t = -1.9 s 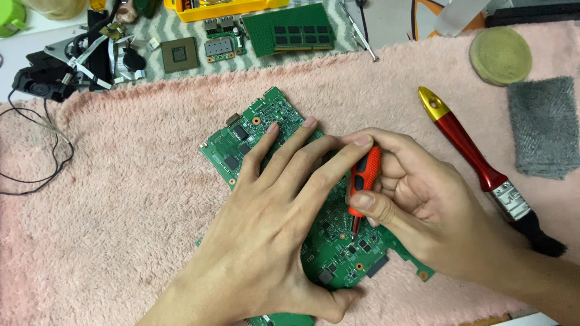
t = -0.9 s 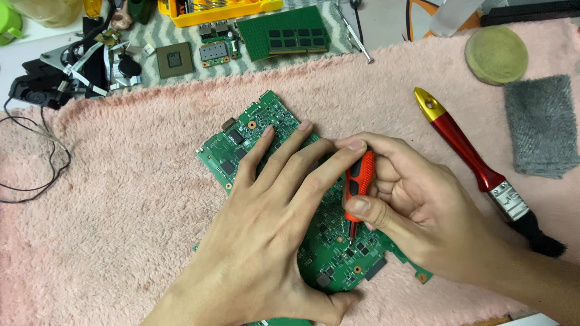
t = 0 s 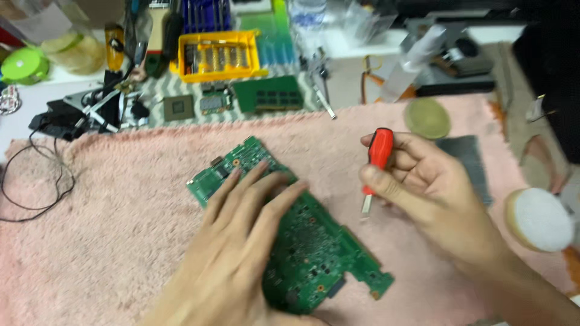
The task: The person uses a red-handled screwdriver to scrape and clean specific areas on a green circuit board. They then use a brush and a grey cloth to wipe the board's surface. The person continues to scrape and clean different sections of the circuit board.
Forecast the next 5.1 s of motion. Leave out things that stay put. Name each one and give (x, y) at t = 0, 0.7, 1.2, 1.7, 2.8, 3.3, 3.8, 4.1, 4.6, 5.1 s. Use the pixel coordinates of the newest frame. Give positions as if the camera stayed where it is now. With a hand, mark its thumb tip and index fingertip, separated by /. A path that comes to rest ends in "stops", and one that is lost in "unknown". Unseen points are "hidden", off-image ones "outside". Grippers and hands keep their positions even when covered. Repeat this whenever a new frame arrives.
green circuit board: (285, 234) (266, 245) (267, 322) outside outside outside outside outside outside (291, 294)
red-handled screwdriver: (376, 165) (417, 172) stops
red and gold handled brush: (410, 207) (410, 207) (463, 252) outside outside outside outside outside outside (471, 300)
left hand: outside/(307, 185) (304, 315)/(203, 220) outside/(181, 299) outside outside outside outside outside outside outside/(224, 305)
right hand: (366, 175)/(361, 143) (402, 223)/(428, 220) (440, 262)/(462, 273) outside (536, 325)/(506, 317) (512, 314)/(480, 306) (516, 319)/(482, 315) (514, 318)/(483, 319) (505, 318)/(480, 314) (406, 290)/(390, 289)

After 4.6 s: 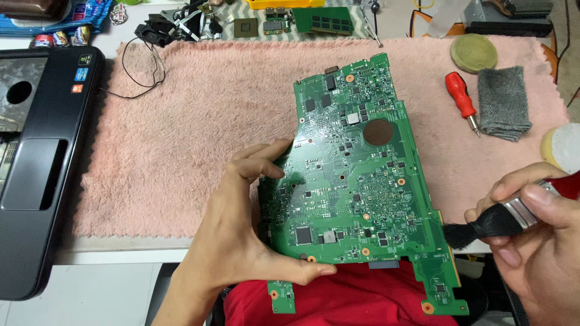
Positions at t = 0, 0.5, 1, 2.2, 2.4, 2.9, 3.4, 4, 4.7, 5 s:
green circuit board: (349, 172) (336, 152) (331, 151) (340, 152) (348, 148) (369, 162) (377, 163) (375, 153) (399, 168) (401, 170)
red and gold handled brush: (557, 194) (494, 162) (397, 136) (491, 106) (495, 117) (472, 126) (465, 127) (473, 127) stops
left hand: (325, 277)/(276, 175) (327, 235)/(283, 152) (327, 228)/(293, 150) (330, 224)/(295, 153) (332, 229)/(293, 152) (358, 265)/(297, 178) (361, 271)/(300, 178) (361, 261)/(298, 175) (387, 282)/(314, 195) (388, 290)/(323, 182)
right hand: (527, 197)/(503, 201) (435, 170)/(420, 175) (355, 162)/(357, 166) (448, 134)/(439, 157) (472, 141)/(462, 116) (454, 140)/(469, 107) (468, 128)/(480, 120) (475, 127)/(476, 126) (474, 127)/(477, 130) (472, 127)/(475, 131)

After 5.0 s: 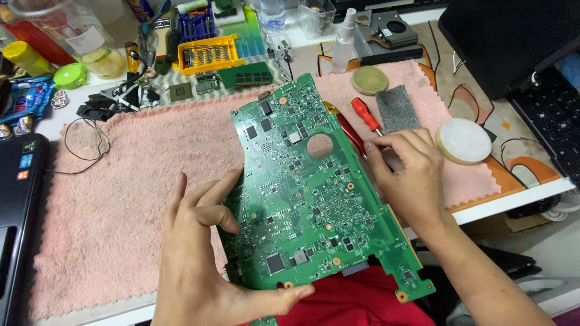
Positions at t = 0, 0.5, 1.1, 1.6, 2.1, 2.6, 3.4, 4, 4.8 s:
green circuit board: (300, 193) (300, 192) (300, 188) (291, 169) (254, 172) (251, 175) (255, 174) (270, 172) (263, 174)
folded grey cloth: (398, 110) (398, 110) (398, 110) (400, 114) (343, 166) (310, 204) (388, 140) (396, 146) (329, 180)
left hand: (313, 295)/(236, 217) (311, 297)/(230, 227) (306, 288)/(234, 222) (300, 250)/(230, 199) (278, 242)/(214, 197) (280, 239)/(218, 194) (266, 252)/(205, 198) (275, 261)/(207, 199) (270, 243)/(216, 193)
right hand: (369, 143)/(371, 146) (368, 143)/(372, 146) (377, 143)/(379, 144) (386, 98)/(407, 108) (326, 163)/(326, 156) (295, 201)/(320, 200) (371, 119)/(382, 128) (386, 129)/(387, 127) (348, 180)/(318, 181)

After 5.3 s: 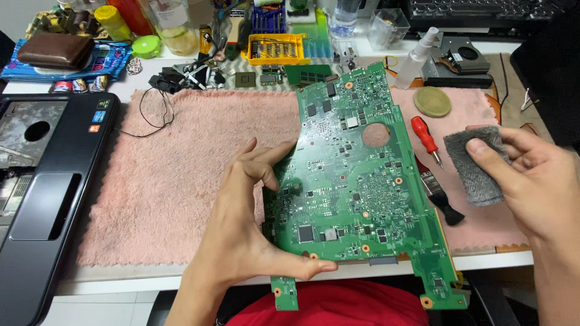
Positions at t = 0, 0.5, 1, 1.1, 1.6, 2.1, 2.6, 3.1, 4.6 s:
green circuit board: (347, 177) (350, 179) (349, 178) (349, 178) (351, 178) (344, 168) (324, 151) (314, 136) (296, 126)
red-handled screwdriver: (425, 137) (425, 137) (425, 137) (425, 137) (425, 137) (425, 137) (425, 137) (435, 130) (365, 170)
folded grey cloth: (477, 166) (466, 173) (457, 176) (454, 177) (454, 177) (467, 165) (475, 139) hidden hidden
left hand: (328, 269)/(274, 190) (330, 276)/(276, 193) (329, 276)/(274, 195) (330, 278)/(274, 195) (331, 279)/(275, 195) (325, 255)/(276, 177) (313, 220)/(273, 152) (303, 200)/(273, 138) (290, 184)/(278, 111)
right hand: (472, 145)/(472, 130) (460, 155)/(458, 141) (451, 158)/(450, 144) (449, 159)/(448, 147) (446, 159)/(444, 147) (461, 150)/(461, 132) (471, 122)/(484, 101) (432, 139)/(418, 137) (340, 194)/(336, 167)

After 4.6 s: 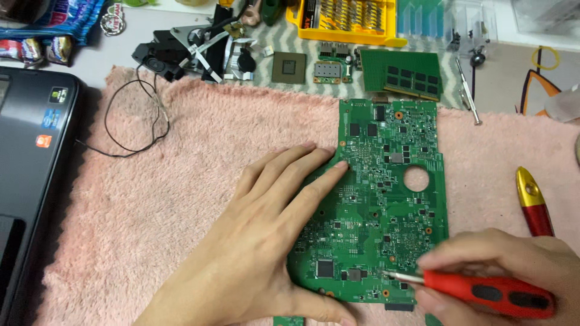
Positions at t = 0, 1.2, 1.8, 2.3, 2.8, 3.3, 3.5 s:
green circuit board: (377, 210) (388, 206) stops
red-handled screwdriver: (476, 290) (494, 287) (492, 289) stops
left hand: outside/(345, 164) (368, 319)/(393, 160) (370, 314)/(391, 162) stops
right hand: (416, 300)/(419, 257) (428, 293)/(427, 281) (425, 293)/(423, 282) (428, 298)/(417, 279) (423, 276)/(419, 280) (421, 294)/(419, 279) (427, 296)/(421, 280)

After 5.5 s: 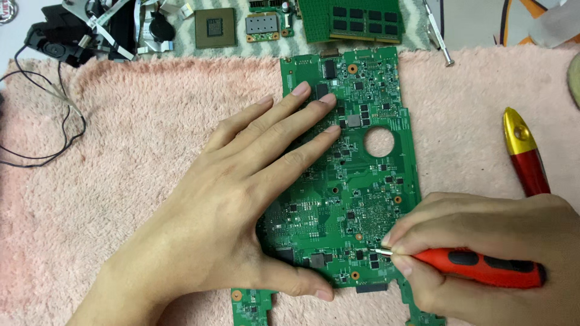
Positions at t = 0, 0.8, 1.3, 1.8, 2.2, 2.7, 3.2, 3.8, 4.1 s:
green circuit board: (343, 179) (345, 181) (341, 188) (337, 191) (334, 194) (337, 194) (336, 195) (340, 194) (342, 193)
left hand: (335, 305)/(342, 127) (336, 306)/(343, 126) (332, 313)/(340, 133) (331, 314)/(337, 136) (330, 318)/(334, 140) (331, 317)/(337, 139) (331, 319)/(336, 140) (332, 317)/(339, 139) (333, 318)/(341, 138)

